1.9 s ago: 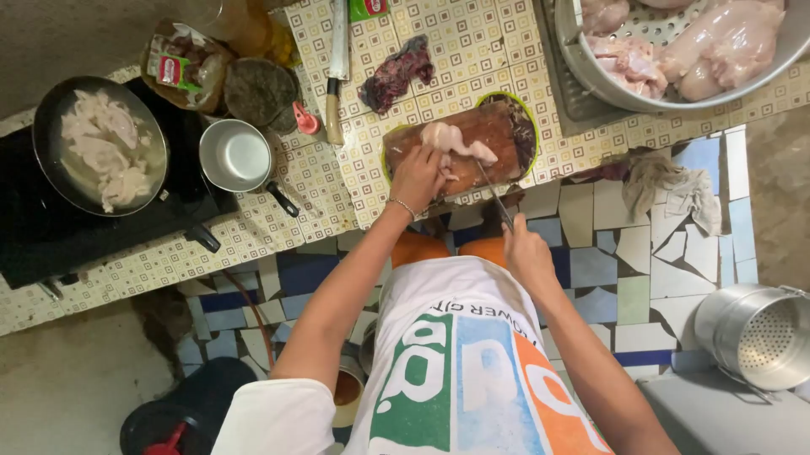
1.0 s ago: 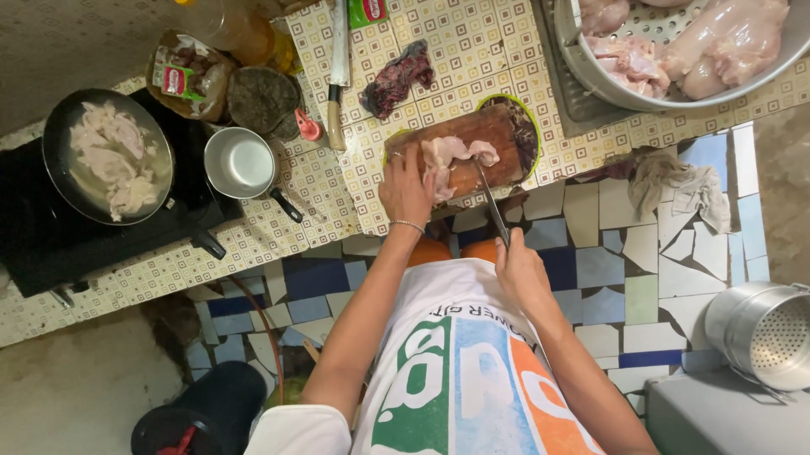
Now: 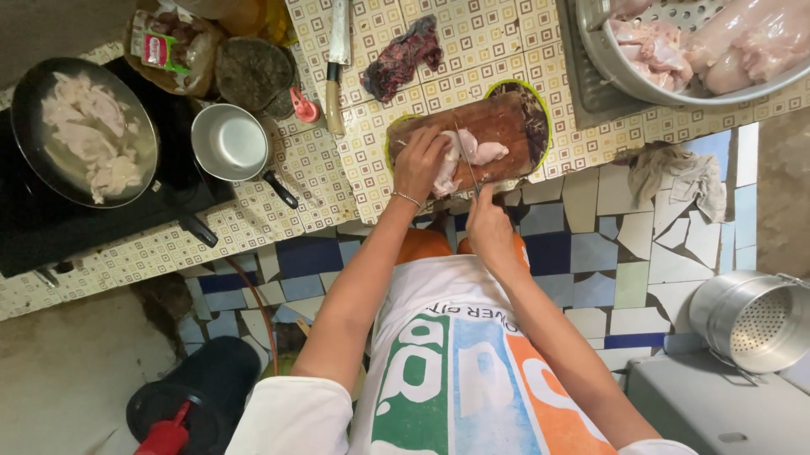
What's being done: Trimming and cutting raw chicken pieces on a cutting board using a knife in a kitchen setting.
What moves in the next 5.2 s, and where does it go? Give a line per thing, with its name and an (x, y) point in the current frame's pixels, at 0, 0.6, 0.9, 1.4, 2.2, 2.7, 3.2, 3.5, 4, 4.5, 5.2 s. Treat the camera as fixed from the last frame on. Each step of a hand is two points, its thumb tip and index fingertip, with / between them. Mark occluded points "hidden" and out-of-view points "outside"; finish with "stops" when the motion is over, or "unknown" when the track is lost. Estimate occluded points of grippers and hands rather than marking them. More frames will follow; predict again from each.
black-handled kitchen knife: (471, 168) (475, 194) (459, 169) (485, 225) (576, 211) (671, 171) (691, 162) (624, 155) (539, 198) (541, 204) (540, 217)
raw chicken piece with bone: (449, 162) (447, 164) (444, 163) (446, 163) (442, 162) (442, 162) (442, 162) (442, 162) (443, 177) (485, 163) (463, 148)
small raw chicken chunk: (489, 152) (489, 152) (489, 152) (489, 152) (523, 137) (804, 38) (754, 16) hidden hidden hidden hidden
left hand: (452, 143)/(447, 138) (448, 146)/(440, 138) (446, 148)/(439, 138) (447, 143)/(439, 134) (504, 125)/(503, 125) (714, 49)/(694, 60) (687, 67)/(691, 51) (531, 75)/(531, 67) (440, 152)/(445, 151) (478, 155)/(490, 134) (480, 174)/(461, 149)
right hand: (473, 201)/(486, 190) (474, 226)/(485, 218) (457, 191)/(468, 180) (486, 252)/(499, 241) (578, 246)/(577, 247) (685, 212)/(675, 207) (704, 201)/(695, 204) (645, 199)/(642, 202) (550, 233)/(559, 243) (553, 240)/(558, 245) (556, 249)/(567, 248)

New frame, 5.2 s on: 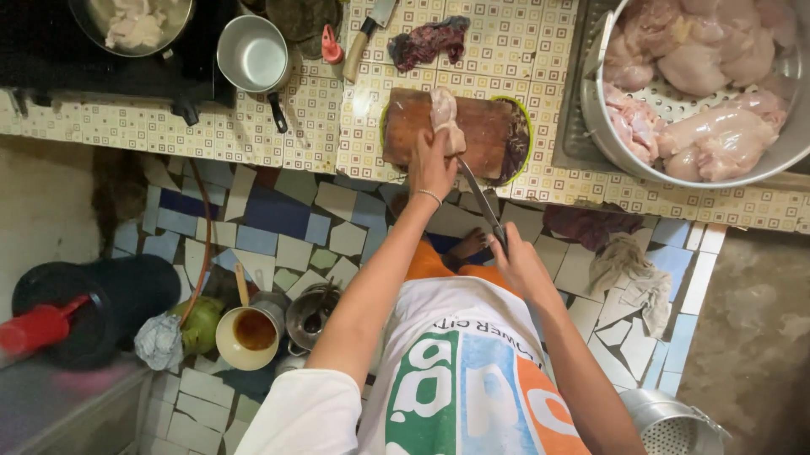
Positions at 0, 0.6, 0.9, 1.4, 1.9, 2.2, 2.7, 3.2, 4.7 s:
black-handled kitchen knife: (487, 209) (477, 201) (459, 186) (441, 168) (450, 167) (449, 168) (450, 168) (455, 163) (458, 165)
left hand: (454, 162)/(447, 132) (451, 171)/(455, 161) (441, 175)/(441, 159) (435, 170)/(438, 163) (442, 162)/(439, 153) (442, 163)/(440, 155) (444, 164)/(443, 155) (449, 162)/(449, 154) (449, 168)/(450, 161)
right hand: (490, 242)/(500, 246) (470, 235)/(475, 242) (446, 212)/(453, 210) (434, 195)/(441, 194) (444, 198)/(454, 195) (444, 197)/(453, 190) (447, 202)/(458, 198) (453, 198)/(459, 192) (459, 200)/(468, 189)

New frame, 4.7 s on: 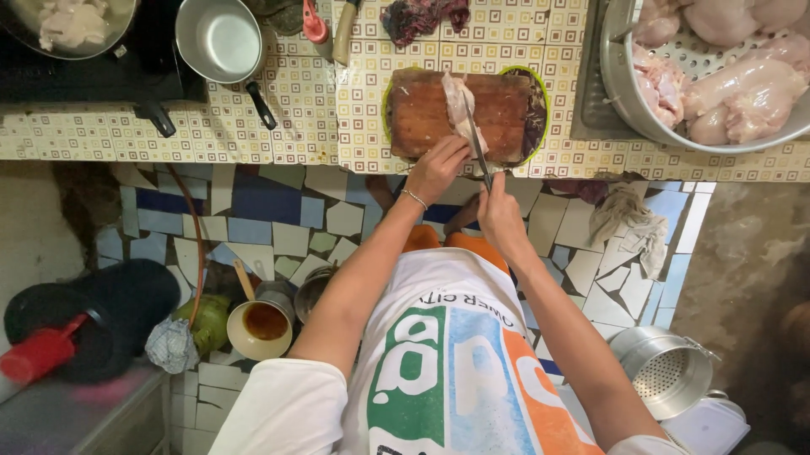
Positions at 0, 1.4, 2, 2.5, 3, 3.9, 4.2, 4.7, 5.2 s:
black-handled kitchen knife: (480, 152) (478, 162) (478, 169) (479, 161) (476, 157) (473, 142) (478, 164) (475, 155) (484, 163)
right hand: (484, 191)/(492, 176) (484, 203)/(491, 192) (480, 203)/(490, 190) (486, 199)/(494, 184) (480, 190)/(490, 176) (480, 176)/(490, 162) (482, 199)/(491, 184) (481, 186)/(488, 180) (487, 198)/(496, 192)

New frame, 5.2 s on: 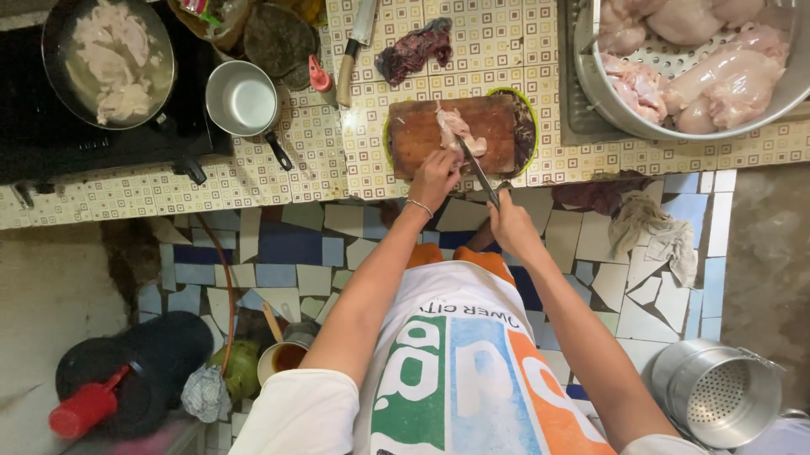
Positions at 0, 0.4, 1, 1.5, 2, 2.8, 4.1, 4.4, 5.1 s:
black-handled kitchen knife: (481, 177) (482, 178) (486, 182) (497, 165) (462, 157) (462, 146) (460, 170) (456, 174) (455, 203)
left hand: (456, 170)/(458, 161) (426, 174)/(426, 168) (464, 137)/(471, 131) (454, 158)/(451, 151) (452, 144)/(452, 137) stops
right hand: (488, 208)/(497, 203) (487, 212)/(495, 205) (489, 211)/(493, 215) (495, 192)/(503, 195) (460, 183)/(467, 179) (459, 170)/(474, 160) (452, 197)/(467, 194) (450, 202)/(464, 199) (446, 231)/(458, 231)

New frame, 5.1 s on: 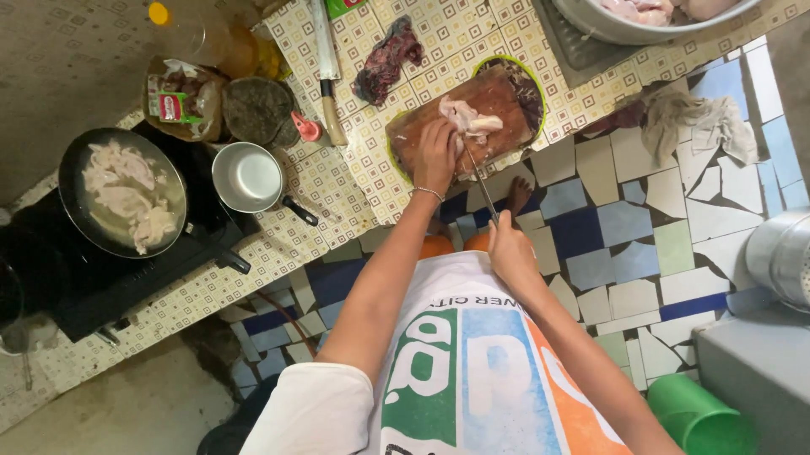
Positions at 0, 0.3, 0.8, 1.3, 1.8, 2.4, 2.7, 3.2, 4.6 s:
black-handled kitchen knife: (485, 193) (491, 180) (488, 179) (479, 171) (467, 167) (479, 209) (469, 188) (483, 179) (673, 80)
raw chicken piece with bone: (466, 121) (459, 117) (451, 114) (465, 120) (469, 124) (466, 125) (465, 123) (467, 122) (548, 83)
left hand: (456, 135)/(453, 127) (439, 149)/(440, 131) (416, 160)/(426, 154) (450, 143)/(445, 131) (441, 150)/(436, 137) (438, 143)/(435, 134) (428, 152)/(426, 139) (421, 139)/(425, 132) outside
right hand: (487, 225)/(498, 218) (496, 209)/(505, 205) (494, 210)/(507, 209) (484, 201)/(494, 196) (470, 200)/(486, 191) (484, 240)/(494, 237) (471, 219)/(484, 214) (490, 208)/(500, 204) (713, 107)/(708, 115)

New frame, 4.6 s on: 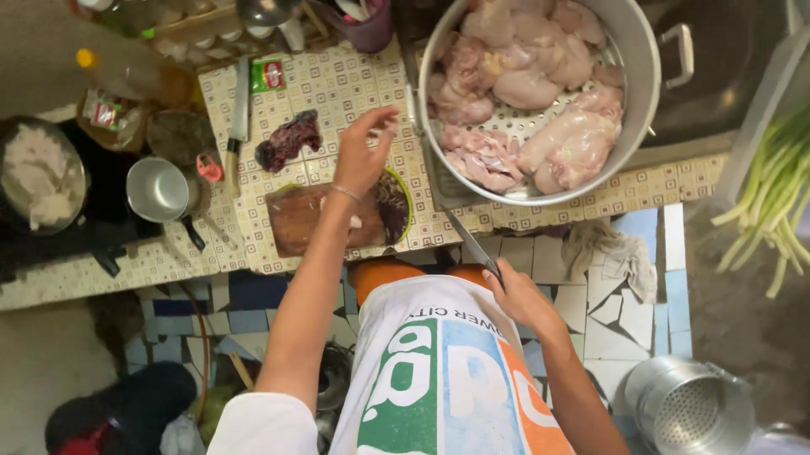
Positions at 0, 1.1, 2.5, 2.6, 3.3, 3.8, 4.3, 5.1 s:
black-handled kitchen knife: (473, 245) (462, 244) (442, 237) (444, 236) (447, 241) (453, 243) (504, 250) (514, 245)
raw chicken piece with bone: (354, 221) (402, 140) hidden hidden hidden hidden hidden hidden
tiny chicken scrap: hidden hidden (329, 253) (311, 250) (308, 242) (279, 168) hidden hidden
left hand: (396, 128)/(400, 111) (397, 142)/(392, 132) (328, 252)/(324, 252) (316, 255)/(310, 252) (309, 247)/(307, 239) (283, 176)/(272, 168) (471, 163)/(482, 137) (462, 63)/(477, 52)
right hand: (489, 279)/(494, 281) (480, 275)/(486, 276) (463, 260)/(476, 258) (466, 259)/(478, 257) (462, 263)/(478, 256) (467, 269)/(479, 266) (510, 276)/(521, 292) (516, 269)/(518, 282)

